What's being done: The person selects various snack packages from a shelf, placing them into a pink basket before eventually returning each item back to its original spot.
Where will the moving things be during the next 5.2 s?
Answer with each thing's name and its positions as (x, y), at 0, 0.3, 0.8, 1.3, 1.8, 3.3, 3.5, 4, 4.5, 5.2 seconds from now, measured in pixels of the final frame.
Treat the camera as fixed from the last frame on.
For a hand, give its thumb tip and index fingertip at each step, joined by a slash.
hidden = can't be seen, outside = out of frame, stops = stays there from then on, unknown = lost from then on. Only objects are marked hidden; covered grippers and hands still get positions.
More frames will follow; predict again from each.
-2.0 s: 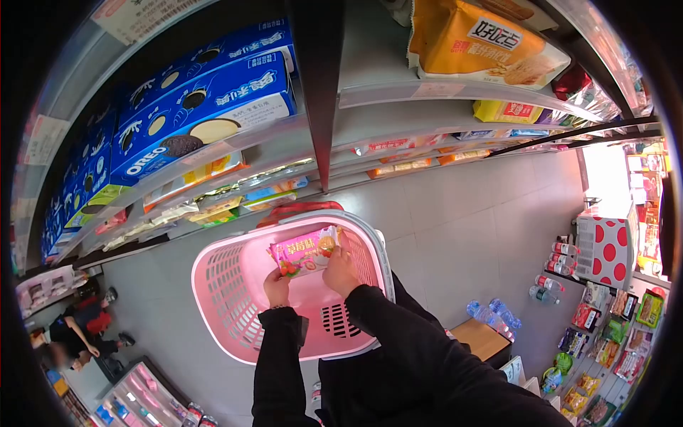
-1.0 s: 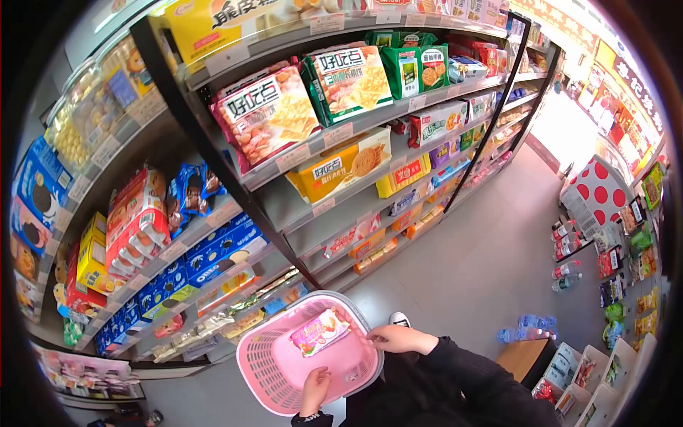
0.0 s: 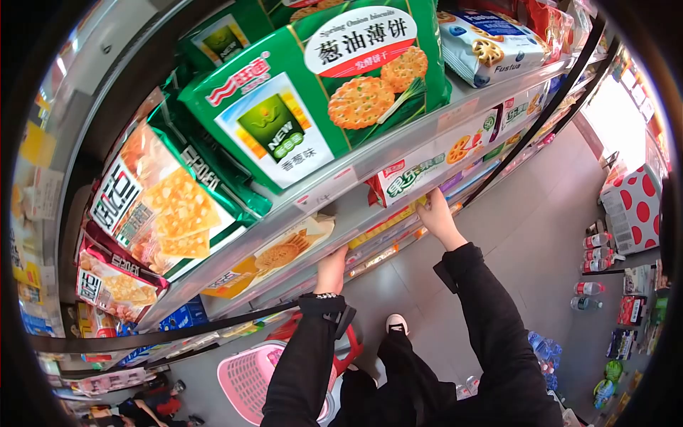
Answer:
yellow snack pack with red label: (384, 224) (385, 224) (373, 316) (300, 395) (276, 398) hidden hidden hidden hidden (292, 380)
left hand: (345, 242)/(339, 231) (353, 243)/(348, 232) (346, 346)/(339, 329) (285, 412)/(282, 399) (265, 405)/(267, 399) (312, 311)/(293, 289) (334, 254)/(322, 241) (337, 235)/(334, 232) (323, 231)/(320, 225) (315, 350)/(314, 345)
right hand: (420, 205)/(422, 185) (415, 201)/(418, 183) (419, 314)/(420, 296) (332, 396)/(330, 379) (296, 397)/(304, 387) (378, 237)/(384, 213) (384, 206)/(385, 186) (384, 180)/(384, 168) (394, 182)/(395, 167) (393, 323)/(398, 308)

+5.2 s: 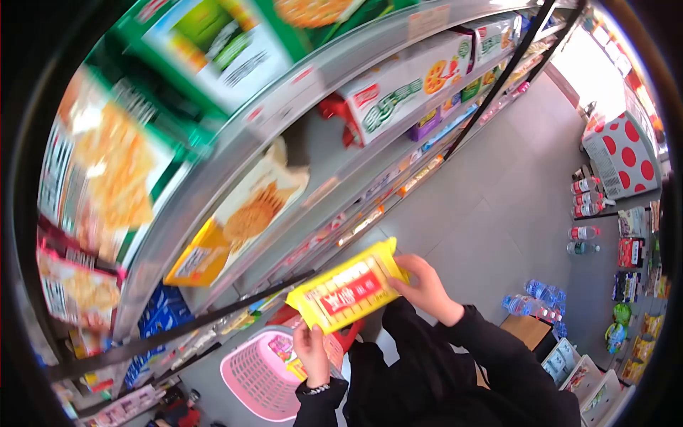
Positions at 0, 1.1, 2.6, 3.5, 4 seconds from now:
yellow snack pack with red label: (348, 288) (296, 376) (326, 376) hidden hidden
left hand: (314, 328)/(312, 322) (285, 381)/(291, 379) (319, 205)/(312, 199) (312, 188)/(314, 187) (323, 226)/(304, 208)
right hand: (394, 281)/(398, 263) (320, 363)/(323, 360) (357, 148)/(354, 130) (364, 129)/(363, 116) (385, 153)/(388, 136)

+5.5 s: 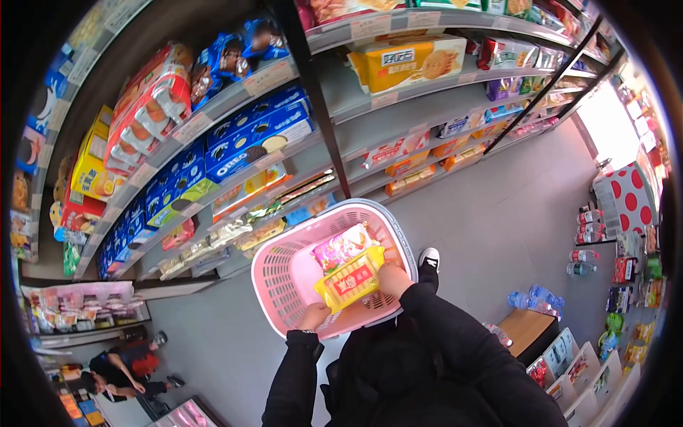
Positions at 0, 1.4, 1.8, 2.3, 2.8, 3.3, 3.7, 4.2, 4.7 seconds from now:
purple blueberry pastry pack: (503, 89) (503, 89) (503, 89) (503, 89) (510, 93) (508, 97) (516, 97) (497, 162) (408, 256)
left hand: (330, 308)/(328, 309) (497, 258)/(487, 248) (475, 218)/(464, 209) (477, 172)/(467, 165) (498, 100)/(489, 97) (496, 95)/(486, 94) (509, 105)/(503, 104) (482, 174)/(477, 172) (383, 289)/(380, 281)
right hand: (384, 284)/(384, 277) (538, 242)/(527, 230) (534, 204)/(523, 191) (538, 144)/(530, 135) (524, 95)/(525, 86) (521, 96)/(519, 85) (534, 102)/(535, 101) (519, 157)/(520, 160) (455, 248)/(447, 237)

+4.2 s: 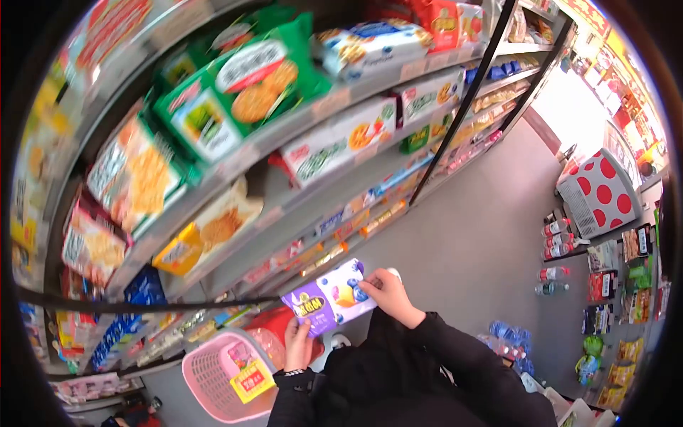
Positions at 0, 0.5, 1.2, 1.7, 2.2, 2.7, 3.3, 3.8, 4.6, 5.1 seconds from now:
purple blueberry pastry pack: (331, 298) (245, 392) (222, 361) (236, 353) stops
green pineapple cake pack: (426, 135) (426, 135) (426, 135) (426, 135) (426, 135) (426, 135) (426, 135) hidden hidden (412, 150)
left hand: (306, 320)/(308, 312) (238, 407)/(241, 399) (213, 376)/(217, 374) (233, 369)/(235, 364) (225, 372)/(221, 366) (301, 315)/(302, 308) (405, 176)/(395, 161) (419, 149)/(407, 140) (400, 156)/(393, 150) (395, 163)/(386, 164)
right hand: (361, 286)/(368, 285) (276, 391)/(272, 380) (240, 366)/(240, 357) (246, 357)/(246, 343) (245, 376)/(244, 371) (347, 300)/(341, 292) (432, 137)/(430, 122) (439, 136)/(432, 123) (439, 147)/(446, 129) (428, 138)/(430, 134)

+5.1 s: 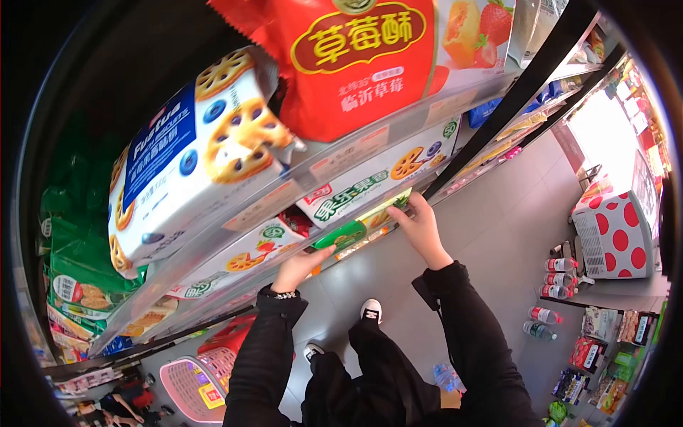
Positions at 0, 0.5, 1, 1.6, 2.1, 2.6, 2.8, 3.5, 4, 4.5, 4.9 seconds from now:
green pineapple cake pack: (363, 223) (326, 349) (230, 412) (179, 403) (190, 384) (197, 380) (194, 383) hidden hidden hidden hidden
left hand: (330, 249)/(325, 239) (298, 351)/(306, 339) (212, 413)/(219, 403) (180, 417)/(184, 409) (188, 393)/(193, 390) (194, 388)/(202, 389) (189, 393)/(196, 392) (233, 364)/(236, 357) (343, 273)/(342, 253) (342, 262)/(345, 251) (354, 236)/(360, 229)
right hand: (388, 211)/(395, 200) (366, 356)/(368, 339) (248, 424)/(249, 405) (182, 409)/(184, 395) (212, 418)/(212, 409) (227, 418)/(228, 409) (230, 416)/(233, 406) (298, 372)/(299, 357) (383, 197)/(379, 195) (395, 154)/(389, 156) (397, 154)/(387, 146)

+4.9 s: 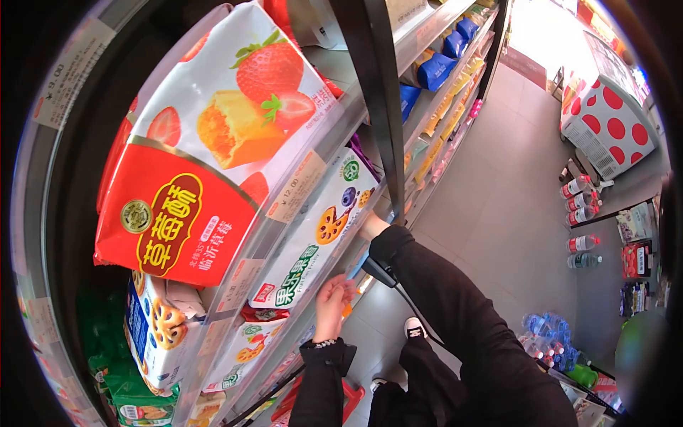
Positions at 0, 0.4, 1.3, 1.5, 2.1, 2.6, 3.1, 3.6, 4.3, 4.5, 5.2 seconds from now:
green pineapple cake pack: hidden hidden (362, 375) (345, 413) outside outside stops
left hand: (340, 287)/(345, 276) (306, 260)/(319, 246) (331, 403)/(334, 386) outside/(324, 420) outside outside outside outside outside/(297, 422) (307, 419)/(308, 412) (261, 387)/(254, 385)
right hand: (344, 195)/(333, 190) (345, 213)/(337, 216) (409, 364)/(401, 356) (375, 411)/(368, 403) outside outside outside outside (320, 410)/(319, 404) (325, 399)/(325, 395) (290, 368)/(287, 357)

